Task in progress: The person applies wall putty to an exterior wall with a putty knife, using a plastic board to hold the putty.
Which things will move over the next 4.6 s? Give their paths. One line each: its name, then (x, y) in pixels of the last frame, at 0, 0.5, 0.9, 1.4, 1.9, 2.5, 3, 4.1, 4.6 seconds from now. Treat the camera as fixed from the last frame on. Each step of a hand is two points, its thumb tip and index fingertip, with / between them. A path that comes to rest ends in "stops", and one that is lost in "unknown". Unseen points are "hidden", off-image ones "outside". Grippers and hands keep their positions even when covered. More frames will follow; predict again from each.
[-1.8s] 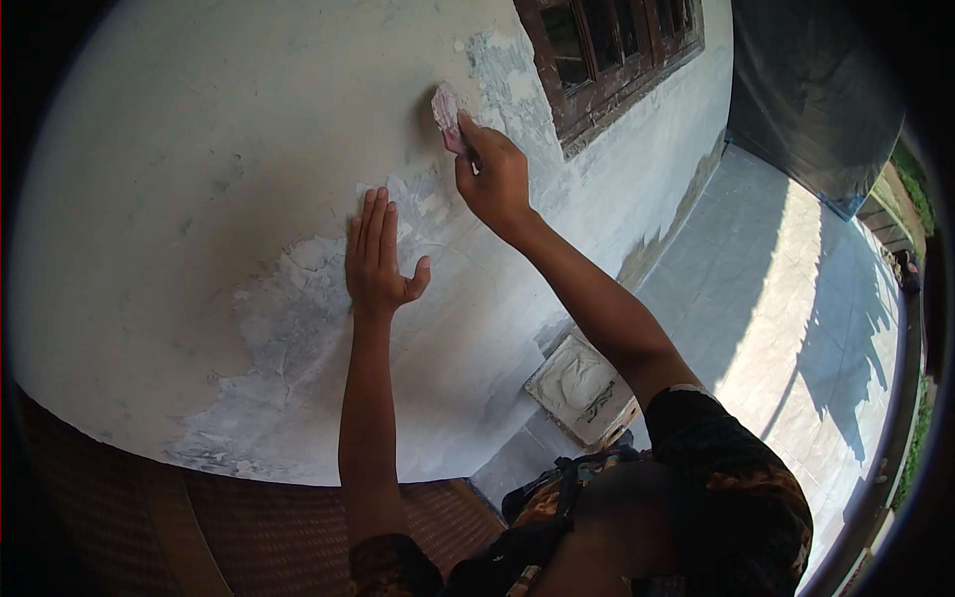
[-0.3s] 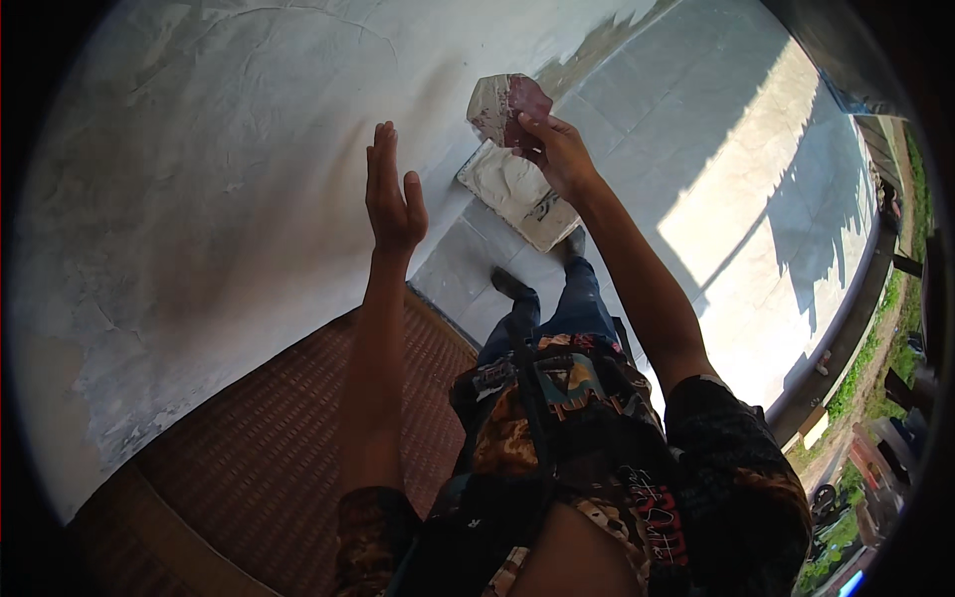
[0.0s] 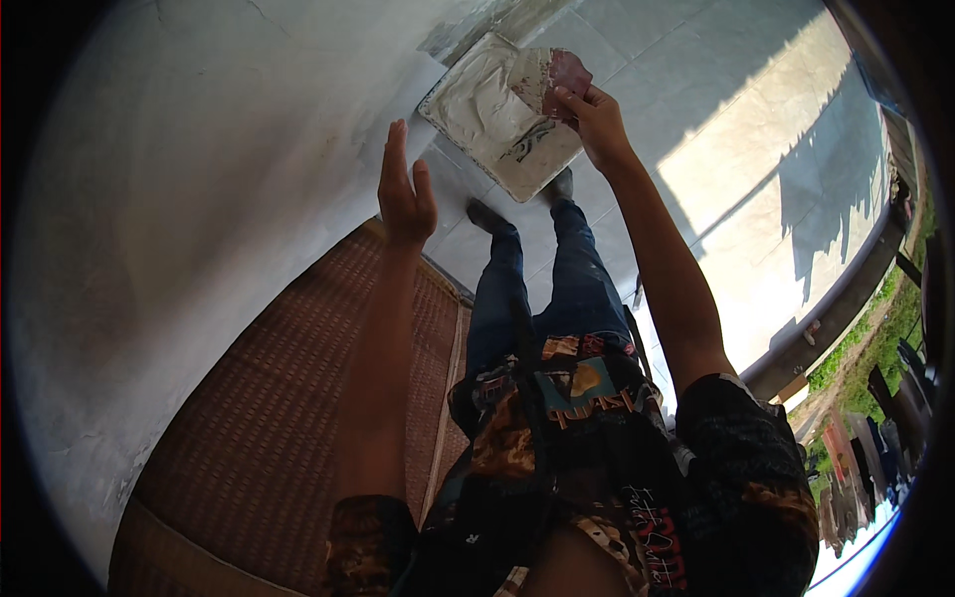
pink plastic putty scraper: (549, 82) (508, 121) (479, 120) (468, 129) (462, 101) (473, 128) (506, 150) hidden hidden
left hand: (419, 160)/(401, 123) (452, 160)/(439, 138) (453, 166)/(442, 146) (450, 177)/(440, 158) (451, 184)/(441, 164) (450, 188)/(439, 167) (444, 196)/(427, 170) unknown
right hand: (556, 89)/(549, 88) (516, 127)/(519, 124) (491, 127)/(485, 117) (476, 132)/(466, 120) (473, 106)/(454, 96) (475, 131)/(467, 126) (512, 149)/(508, 156) unknown

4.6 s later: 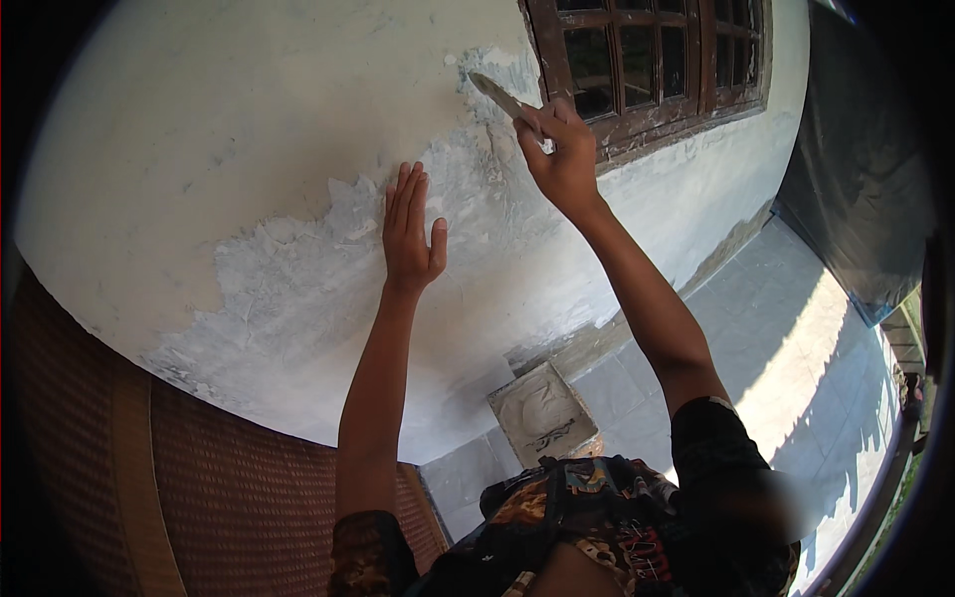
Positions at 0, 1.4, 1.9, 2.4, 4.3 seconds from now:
pink plastic putty scraper: (501, 99) (474, 82) (483, 86) (474, 110) (491, 109)
left hand: (436, 216)/(423, 175) (439, 218)/(429, 182) (422, 223)/(408, 181) (411, 230)/(398, 187) (394, 239)/(391, 194)
right hand: (520, 132)/(515, 109) (494, 118)/(476, 87) (499, 123)/(484, 91) (491, 149)/(478, 111) (503, 131)/(494, 103)

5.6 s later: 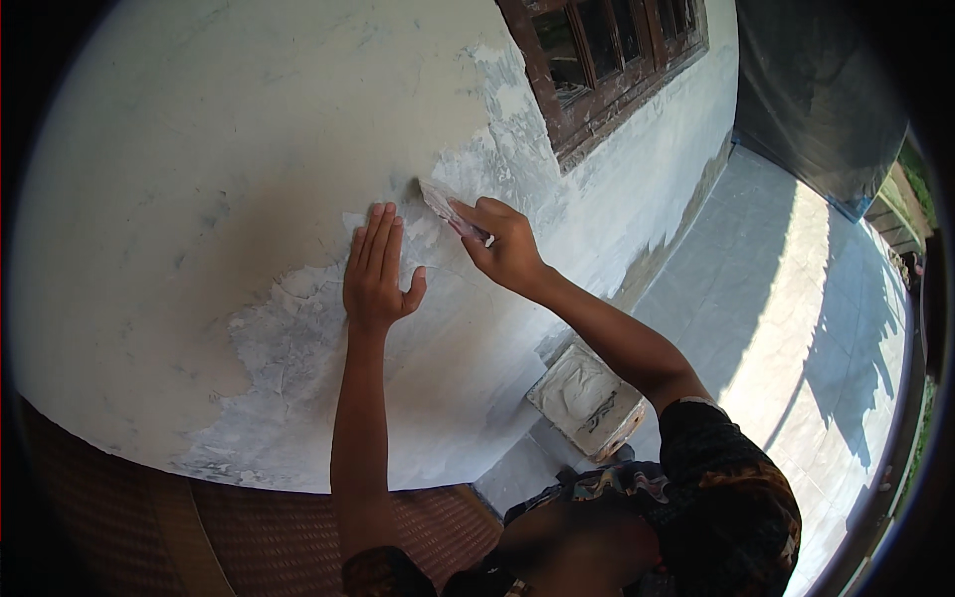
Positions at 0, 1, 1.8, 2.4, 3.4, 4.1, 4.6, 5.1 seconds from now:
pink plastic putty scraper: (449, 210) (442, 182) (456, 80) (425, 133) (471, 88) (469, 171) (454, 177) (423, 155)
right hand: (465, 230)/(451, 198) (458, 206)/(443, 177) (473, 115)/(461, 80) (442, 167)/(430, 133) (491, 117)/(475, 87) (489, 189)/(470, 160) (474, 198)/(456, 166) (443, 185)/(430, 146)

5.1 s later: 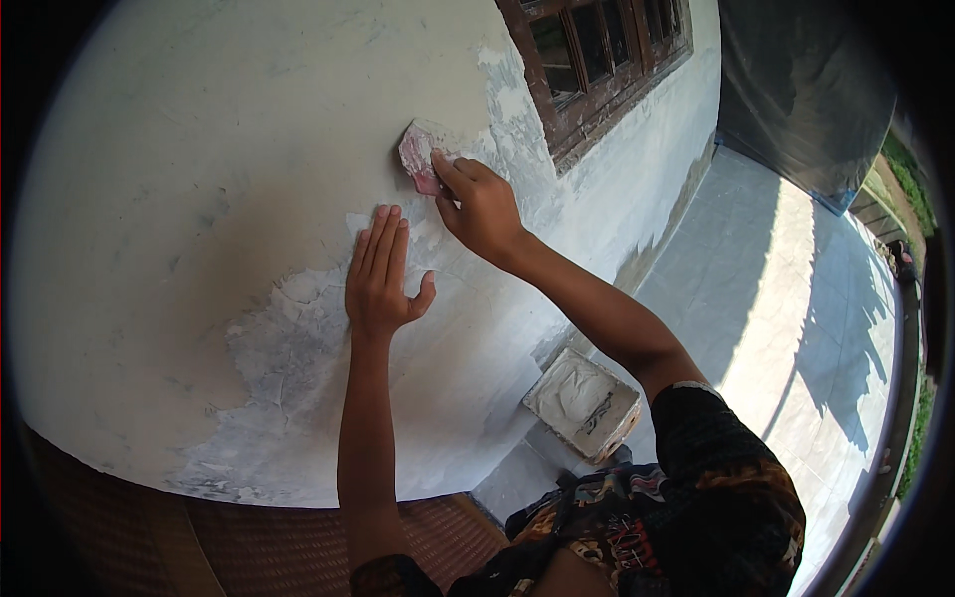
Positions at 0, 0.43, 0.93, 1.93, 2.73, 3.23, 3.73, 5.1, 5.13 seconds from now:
pink plastic putty scraper: (427, 155) (438, 128) (437, 133) (479, 132) (470, 91) (448, 93) (489, 83) (463, 147) (469, 119)
right hand: (446, 186)/(434, 146) (449, 165)/(441, 126) (447, 170)/(439, 135) (491, 163)/(482, 131) (484, 123)/(473, 82) (464, 129)/(456, 91) (503, 116)/(494, 79) (481, 172)/(470, 134) (486, 156)/(477, 117)

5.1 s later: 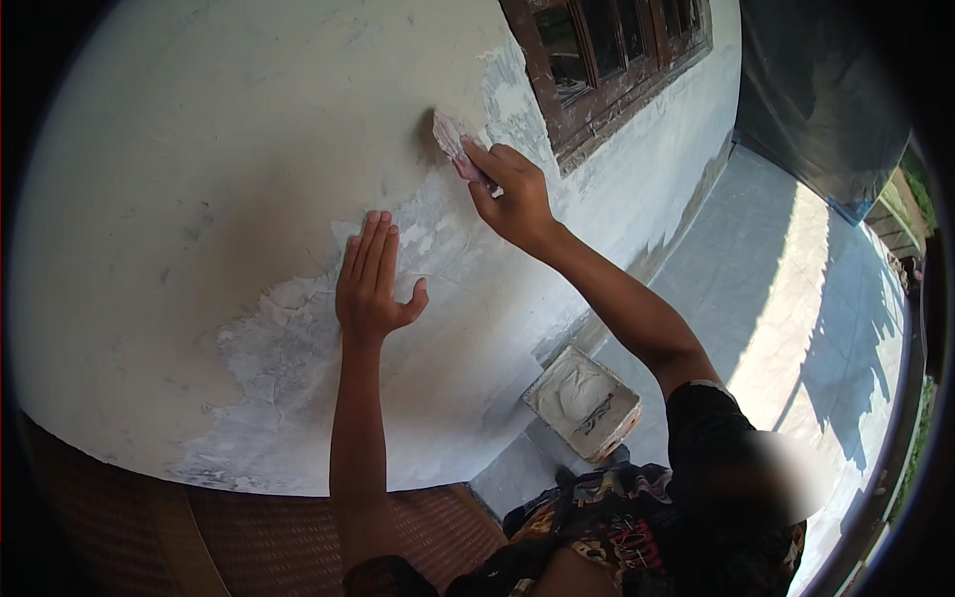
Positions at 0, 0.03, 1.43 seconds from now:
pink plastic putty scraper: (457, 148) (462, 119) (458, 193)
right hand: (476, 174)/(463, 135) (480, 157)/(471, 117) (472, 229)/(466, 187)

